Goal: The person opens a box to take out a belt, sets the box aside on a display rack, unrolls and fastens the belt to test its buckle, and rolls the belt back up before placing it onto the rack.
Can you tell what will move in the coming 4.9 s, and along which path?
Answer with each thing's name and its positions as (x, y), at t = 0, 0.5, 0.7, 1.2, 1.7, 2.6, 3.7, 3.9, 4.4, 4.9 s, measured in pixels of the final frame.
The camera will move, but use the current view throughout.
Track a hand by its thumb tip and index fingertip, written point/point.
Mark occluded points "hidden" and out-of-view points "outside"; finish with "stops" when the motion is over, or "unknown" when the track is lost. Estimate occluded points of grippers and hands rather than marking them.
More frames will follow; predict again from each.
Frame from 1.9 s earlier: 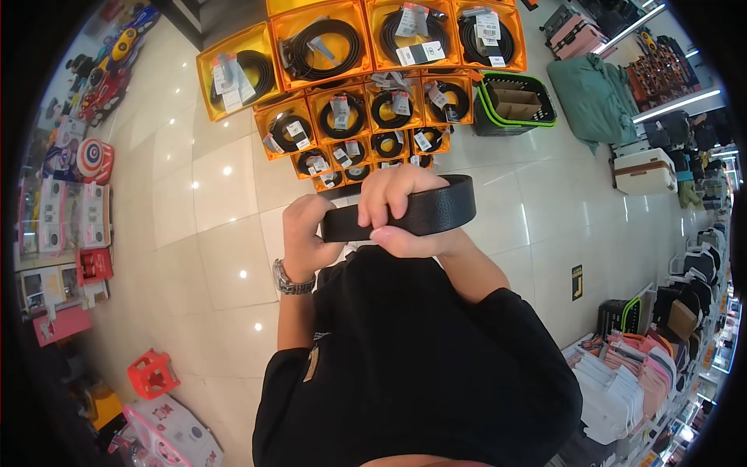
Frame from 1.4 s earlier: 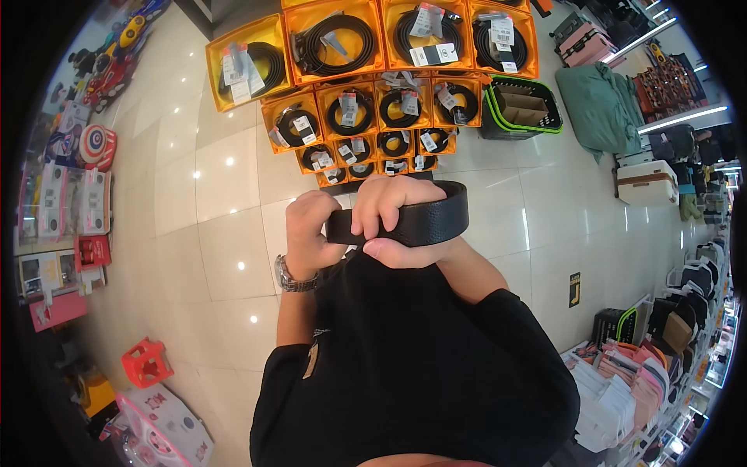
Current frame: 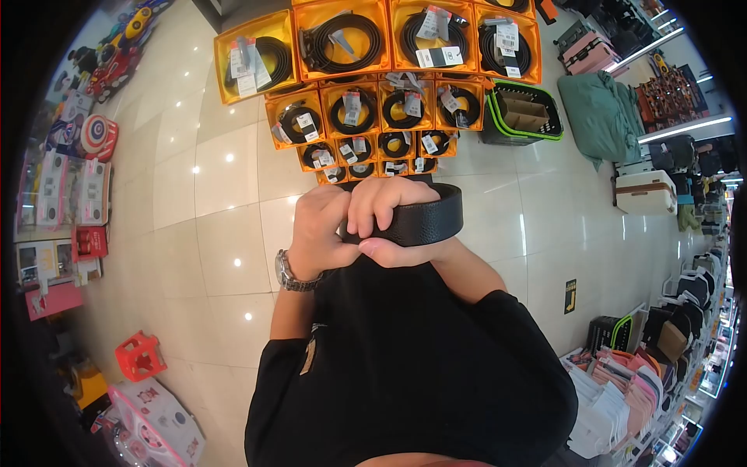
black leather belt: (409, 221) (407, 219) (412, 219) (411, 217) (417, 222) (418, 200) (370, 208) (329, 210) (322, 190) (295, 187)
left hand: (362, 230)/(349, 216) (364, 225)/(348, 212) (356, 219)/(338, 210) (342, 218)/(328, 207) (347, 219)/(340, 207) (293, 204)/(291, 198) (362, 232)/(350, 180) (318, 212)/(326, 182) (257, 195)/(286, 166) (236, 190)/(267, 168)
right hand: (367, 248)/(392, 225) (363, 250)/(387, 226) (376, 250)/(401, 224) (376, 247)/(403, 224) (380, 251)/(408, 226) (475, 203)/(505, 170) (365, 220)/(357, 198) (364, 218)/(350, 185) (409, 217)/(378, 180) (382, 172)/(389, 192)

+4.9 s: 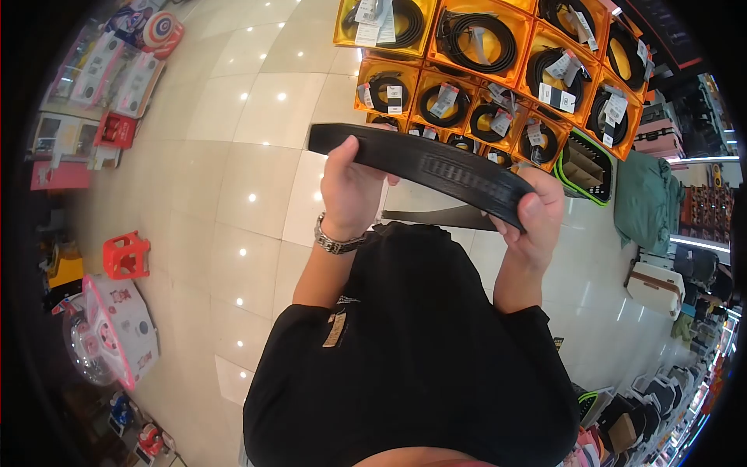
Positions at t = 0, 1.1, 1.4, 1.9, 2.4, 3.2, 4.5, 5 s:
black leather belt: (426, 167) (370, 174) (370, 160) (350, 166) (356, 161) (406, 175) (345, 182) (337, 192)
left hand: (349, 137)/(390, 131) (327, 135)/(375, 171) (340, 113)/(373, 161) (225, 109)/(278, 144) (348, 120)/(371, 159) (434, 168)/(439, 184) (337, 166)/(352, 175) (298, 164)/(320, 193)
right hand: (531, 200)/(512, 214) (458, 202)/(469, 215) (451, 210)/(435, 223) (447, 219)/(436, 230) (449, 213)/(435, 223) (438, 202)/(428, 220) (414, 221)/(418, 236) (403, 222)/(404, 236)

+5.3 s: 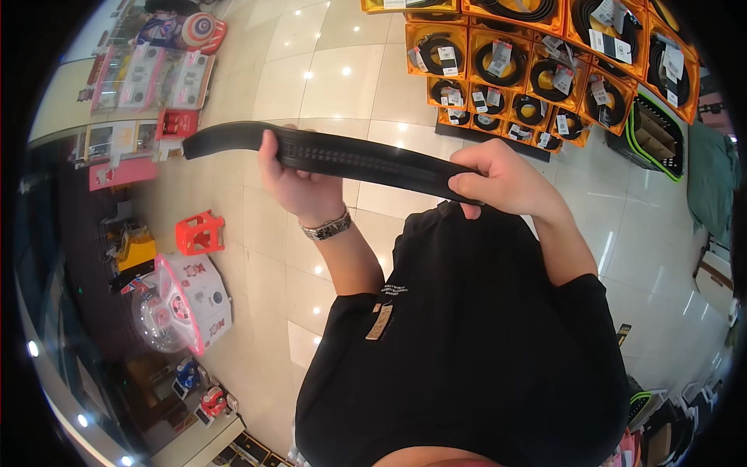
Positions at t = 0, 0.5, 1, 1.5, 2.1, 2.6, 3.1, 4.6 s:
black leather belt: (356, 159) (379, 150) (376, 139) (393, 156) (402, 161) (431, 141) (376, 131) (396, 139)
left hand: (259, 136)/(287, 144) (389, 145)/(401, 162) (294, 125)/(320, 129) (309, 132)/(329, 149) (359, 137)/(380, 161) (388, 115)/(397, 149) (331, 103)/(352, 120) (352, 91)/(361, 122)
right hand: (454, 184)/(465, 200) (450, 175)/(458, 190) (457, 162)/(468, 178) (448, 172)/(459, 181) (448, 176)/(453, 183) (457, 160)/(461, 169) (418, 145)/(428, 160) (433, 176)/(435, 190)

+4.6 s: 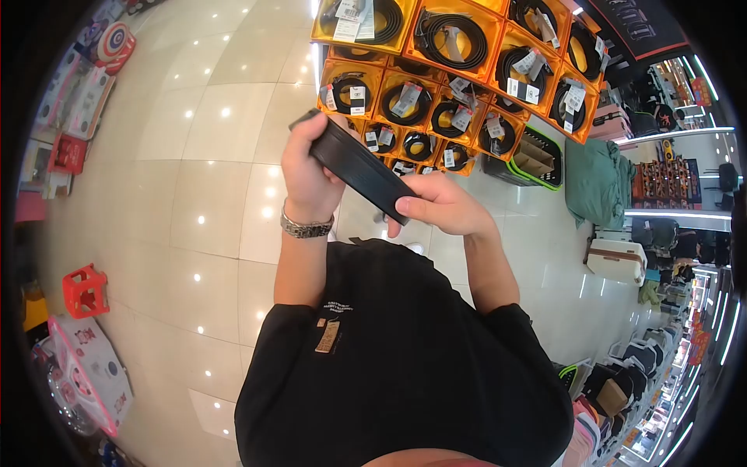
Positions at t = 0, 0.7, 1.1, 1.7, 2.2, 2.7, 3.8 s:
black leather belt: (360, 169) (387, 198) (440, 192) (396, 165) (408, 166) (386, 180) (359, 223)
left hand: (320, 114)/(323, 149) (372, 125)/(370, 153) (407, 113)/(422, 148) (378, 195)/(361, 168) (408, 204)/(384, 155) (250, 228)/(246, 179) (216, 146)/(217, 140)
right hand: (396, 205)/(393, 220) (406, 238)/(387, 234) (458, 211)/(432, 190) (433, 142)/(417, 122) (439, 157)/(439, 129) (502, 161)/(500, 147) (553, 244)/(551, 243)

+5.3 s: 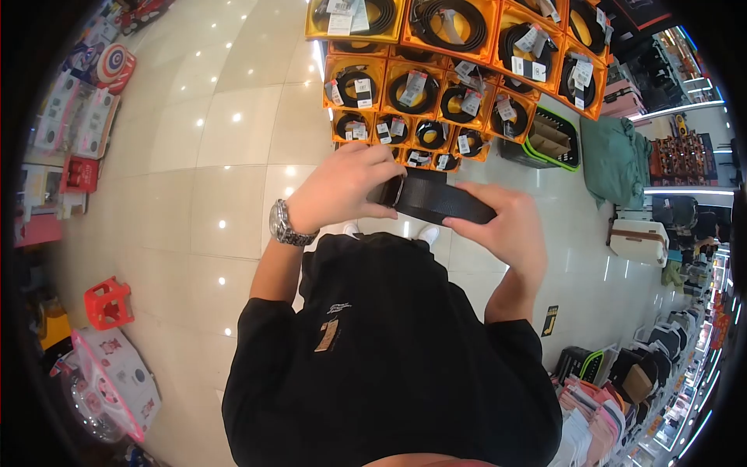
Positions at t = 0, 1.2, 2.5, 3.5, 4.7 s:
black leather belt: (434, 200) (310, 184) (355, 185) (460, 179) (468, 186)
left hand: (388, 211)/(398, 173) (299, 168)/(310, 142) (371, 211)/(356, 155) (458, 136)/(455, 122) (485, 86)/(468, 95)
right hand: (451, 223)/(460, 185) (303, 145)/(318, 125) (363, 174)/(360, 171) (486, 144)/(479, 164) (495, 171)/(459, 200)

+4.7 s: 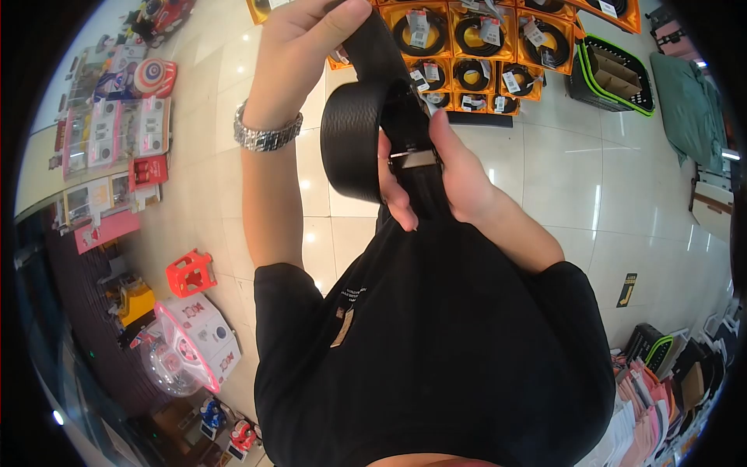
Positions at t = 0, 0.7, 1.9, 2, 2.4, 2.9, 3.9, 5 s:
black leather belt: (385, 134) (385, 158) (380, 162) (379, 161) (376, 144) (377, 145) (361, 153) (340, 147)
left hand: (353, 4)/(358, 22) (340, 3)/(348, 22) outside outside (348, 27)/(369, 53) (366, 49)/(379, 76) (237, 5)/(267, 20) (208, 41)/(239, 49)
right hand: (439, 103)/(378, 154) (456, 125)/(382, 188) (438, 137)/(386, 194) (434, 142)/(384, 197) (438, 129)/(385, 182) (431, 134)/(386, 188) (415, 150)/(384, 199) (404, 181)/(356, 179)

